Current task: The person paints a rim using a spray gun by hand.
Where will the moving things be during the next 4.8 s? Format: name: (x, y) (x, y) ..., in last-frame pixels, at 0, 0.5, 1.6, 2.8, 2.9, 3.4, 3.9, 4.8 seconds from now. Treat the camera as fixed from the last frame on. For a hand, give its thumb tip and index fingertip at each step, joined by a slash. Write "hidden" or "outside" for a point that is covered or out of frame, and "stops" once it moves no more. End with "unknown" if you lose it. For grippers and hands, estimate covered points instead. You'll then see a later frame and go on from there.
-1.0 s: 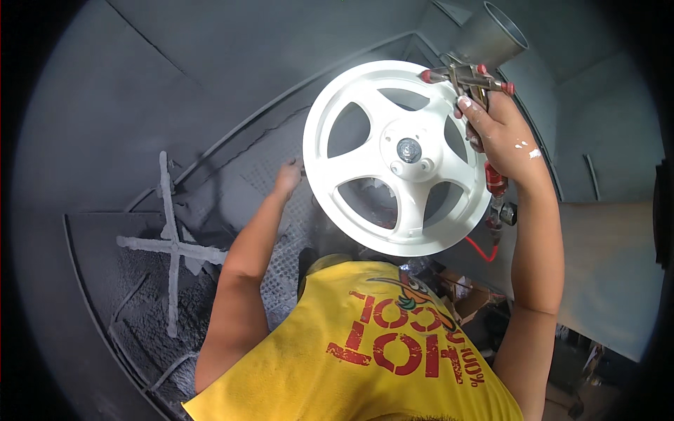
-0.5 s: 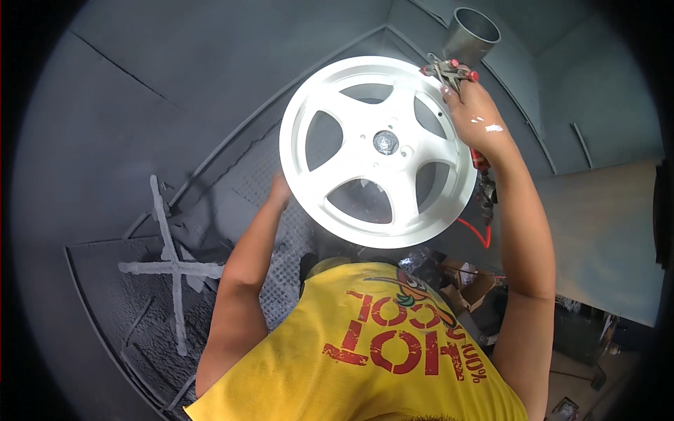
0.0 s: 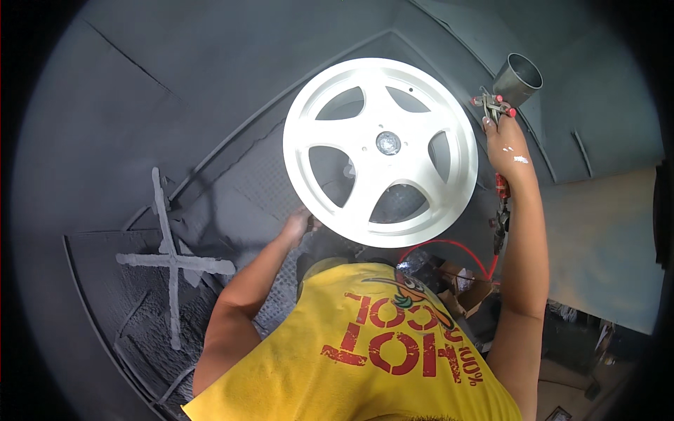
metal spray gun with paint cup: (496, 104) (446, 68) (458, 76) (455, 284) (452, 281) (448, 271) (445, 260) (440, 273)
left hand: (313, 209)/(321, 210) (298, 183)/(304, 180) (350, 255)/(348, 253) (368, 243)/(372, 236) (372, 246)/(375, 241) (312, 274)/(314, 288) (315, 279)/(311, 277) (295, 269)/(297, 269)
right hand: (486, 116)/(491, 127) (439, 88)/(448, 101) (453, 94)/(459, 98) (439, 297)/(449, 283) (434, 296)/(444, 282) (432, 285)/(442, 267) (432, 275)/(441, 256) (424, 286)/(434, 271)

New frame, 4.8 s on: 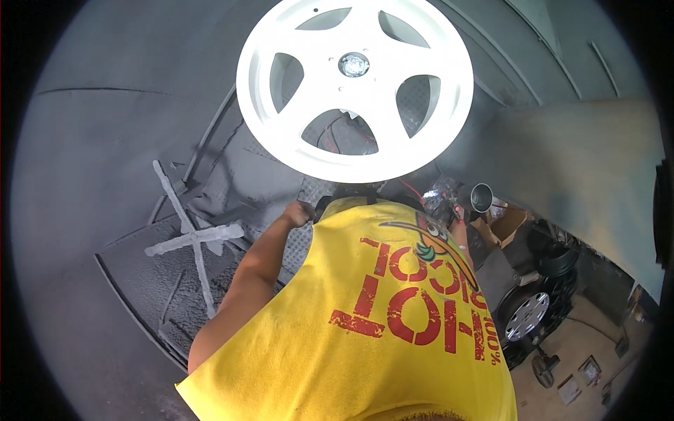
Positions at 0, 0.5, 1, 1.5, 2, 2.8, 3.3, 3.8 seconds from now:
metal spray gun with paint cup: (459, 204) (490, 175) (550, 101) (522, 73) (507, 76) (502, 58) (505, 44) (538, 90)
left hand: (309, 216)/(312, 216) (287, 144)/(292, 140) (338, 173)/(343, 176) (371, 176)/(376, 174) (333, 173)/(339, 174) (284, 142)/(296, 141) (314, 171)/(325, 173) (282, 129)/(289, 127)
right hand: (442, 220)/(453, 202) (478, 192)/(485, 175) (540, 131)/(538, 113) (524, 106)/(534, 109) (509, 103)/(521, 108) (501, 85)/(516, 92) (504, 67)/(510, 67) (528, 108)/(520, 97)

